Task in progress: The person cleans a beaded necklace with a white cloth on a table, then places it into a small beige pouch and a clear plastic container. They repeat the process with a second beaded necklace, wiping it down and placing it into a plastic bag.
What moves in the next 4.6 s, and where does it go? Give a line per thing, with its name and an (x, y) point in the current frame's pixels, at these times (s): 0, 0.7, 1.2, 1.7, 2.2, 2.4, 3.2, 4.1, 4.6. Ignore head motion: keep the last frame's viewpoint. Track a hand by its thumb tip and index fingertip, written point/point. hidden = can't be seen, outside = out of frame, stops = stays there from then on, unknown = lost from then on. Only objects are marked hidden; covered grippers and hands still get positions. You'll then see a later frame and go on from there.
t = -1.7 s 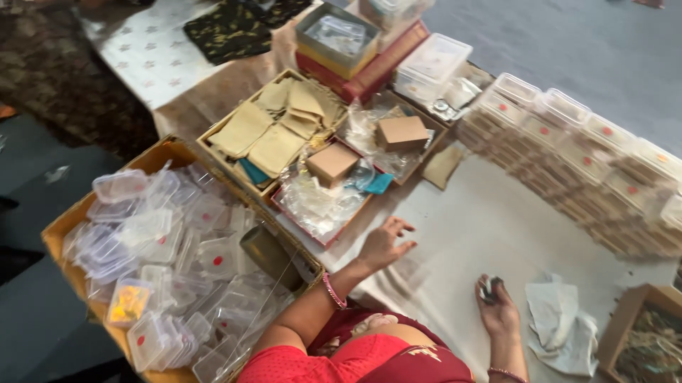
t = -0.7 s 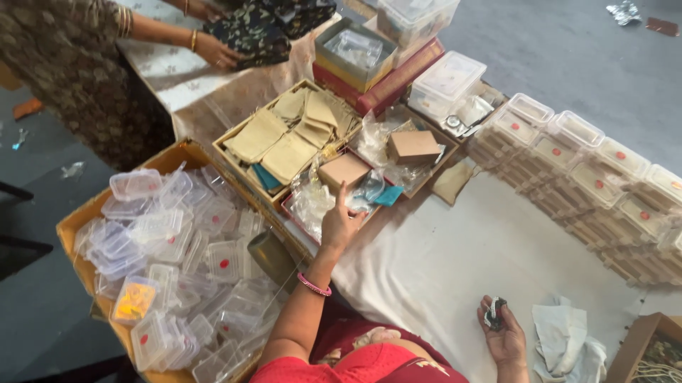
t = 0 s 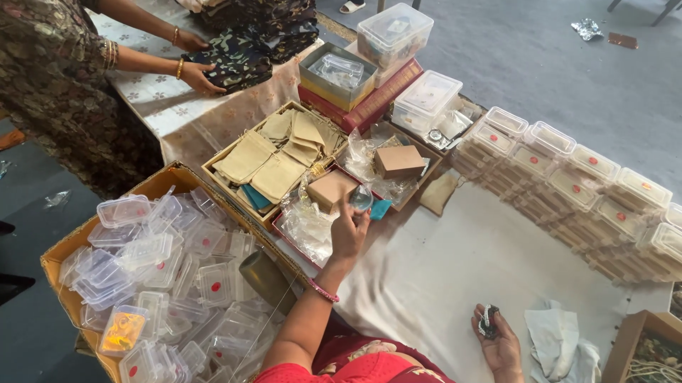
dark beaded necklace: (488, 321) (488, 326) (448, 286) hidden hidden hidden (441, 294) (462, 318) (462, 316)
clear plastic bag: hidden (342, 229) (336, 225) (346, 225) (346, 223) (345, 222) (423, 277) (450, 269) (434, 277)
left hand: (369, 213)/(349, 191) (349, 243)/(345, 233) (347, 236)/(344, 232) (346, 234)/(343, 232) (348, 236)/(345, 232) (345, 241)/(344, 226) (418, 289)/(425, 270) (442, 275)/(442, 272) (422, 264)/(422, 246)
right hand: (499, 314)/(487, 307) (500, 319)/(489, 312) (453, 271)/(444, 269) (357, 240)/(354, 233) (352, 235)/(353, 231) (359, 238)/(358, 238) (436, 297)/(435, 293) (455, 301)/(457, 295) (462, 298)/(460, 293)

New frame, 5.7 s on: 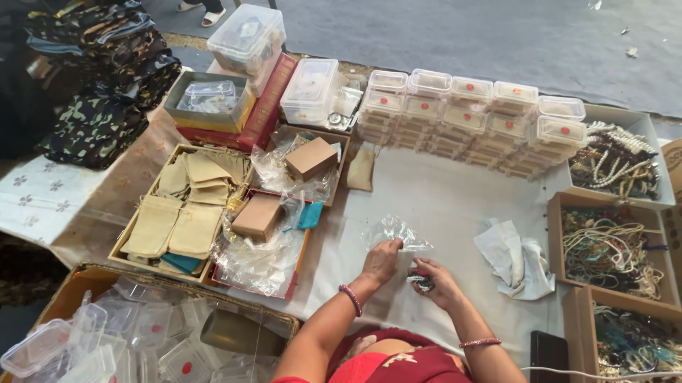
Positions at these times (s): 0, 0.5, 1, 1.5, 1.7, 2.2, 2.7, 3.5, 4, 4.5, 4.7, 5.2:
dark beaded necklace: (421, 280) (422, 276) (422, 260) (419, 256) (415, 257) (414, 246) (404, 240) (405, 235) (397, 243) (402, 230) (396, 235) (400, 238)
clear plastic bag: (397, 235) (401, 242) (396, 252) (401, 247) (403, 243) (393, 232) (406, 243) (407, 234) (409, 239) (415, 231) (409, 232) (405, 233)
left hand: (395, 254)/(399, 248) (412, 254)/(408, 254) (406, 252)/(404, 254) (394, 240)/(392, 235) (390, 234)/(391, 230) (394, 248)/(406, 228) (390, 242)/(409, 223) (390, 249)/(375, 225) (389, 233)/(400, 230) (387, 239)/(395, 214) (397, 241)/(402, 211) (415, 247)/(413, 230)
right hand: (420, 262)/(414, 259) (422, 258)/(418, 255) (431, 246)/(424, 247) (421, 243)/(419, 238) (414, 243)/(407, 238) (434, 230)/(413, 232) (406, 255)/(417, 223) (415, 230)/(415, 226) (421, 232)/(418, 228) (428, 226)/(425, 220) (432, 226)/(428, 217) (410, 226)/(419, 203)

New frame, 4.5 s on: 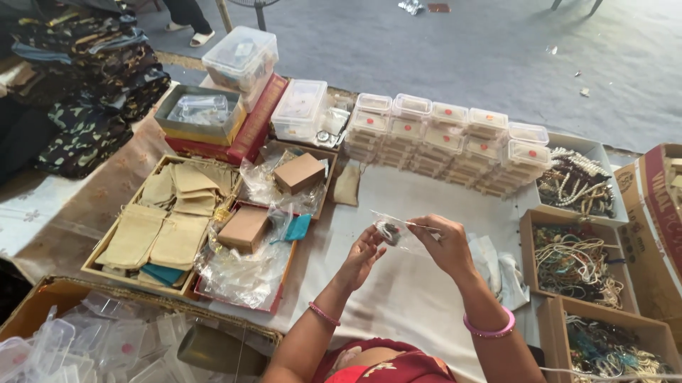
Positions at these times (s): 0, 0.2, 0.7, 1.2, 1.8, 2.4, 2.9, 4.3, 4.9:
dark beaded necklace: (388, 232) (382, 237) (386, 242) (388, 246) (379, 241) (384, 249) (382, 248) (378, 241) (399, 236)
clear plastic bag: (401, 233) (395, 234) (390, 238) (391, 241) (391, 234) (399, 226) (404, 236) (406, 238) (419, 222)
left hand: (374, 242)/(380, 220) (384, 243)/(387, 216) (400, 250)/(398, 234) (404, 262)/(406, 244) (391, 249)/(394, 230) (385, 240)/(389, 230) (378, 235)/(387, 224) (378, 230)/(381, 228) (389, 238)/(397, 229)
right hand: (413, 226)/(410, 221) (417, 226)/(413, 218) (397, 224)/(405, 203) (397, 236)/(402, 234) (419, 231)/(418, 221) (421, 237)/(421, 230) (426, 236)/(422, 230) (442, 235)/(432, 225) (411, 231)/(395, 226)

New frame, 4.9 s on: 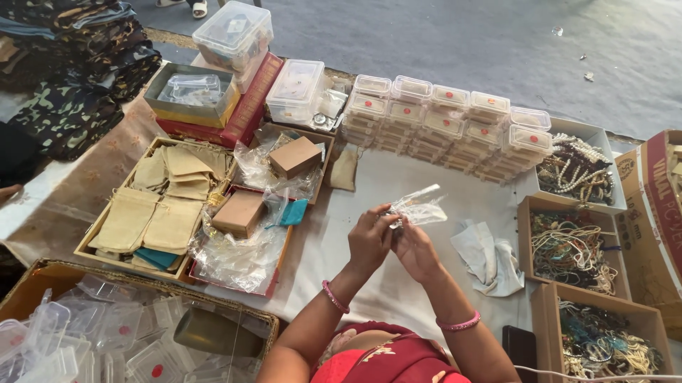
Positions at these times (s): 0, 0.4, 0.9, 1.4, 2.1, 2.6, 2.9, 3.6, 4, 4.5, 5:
dark beaded necklace: (395, 223) (398, 215) (390, 221) (390, 227) (391, 236) (383, 234) (383, 232) (389, 238) stops
clear plastic bag: (417, 210) (426, 205) (406, 203) (398, 210) (394, 235) (385, 232) (384, 227) (391, 230) (391, 232) (394, 231) (391, 237)
left hand: (385, 225)/(394, 216) (403, 241)/(402, 221) (394, 221)/(377, 199) (388, 227)/(389, 220) (385, 232)/(390, 226) (380, 230)/(386, 224) (377, 228)/(378, 222) (389, 231)/(389, 228) (386, 229)/(388, 226) (392, 241)/(394, 223) (387, 232)/(390, 228)
right hand: (408, 219)/(392, 214) (409, 220)/(404, 215) (405, 224)/(409, 205) (402, 230)/(397, 220) (402, 233)/(399, 231) (394, 238)/(391, 224) (389, 241)/(391, 232) (397, 236)/(398, 228) (403, 233)/(402, 224) (406, 226)/(403, 226) (401, 234)/(400, 226)

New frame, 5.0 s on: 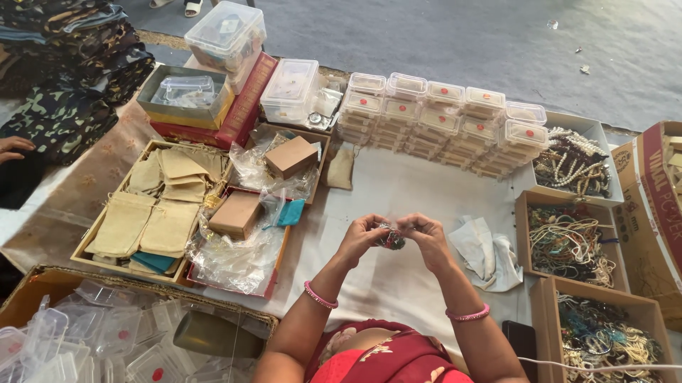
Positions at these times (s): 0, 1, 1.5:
right hand: (401, 231)/(400, 223) (381, 254)/(389, 230) (390, 243)/(389, 223)

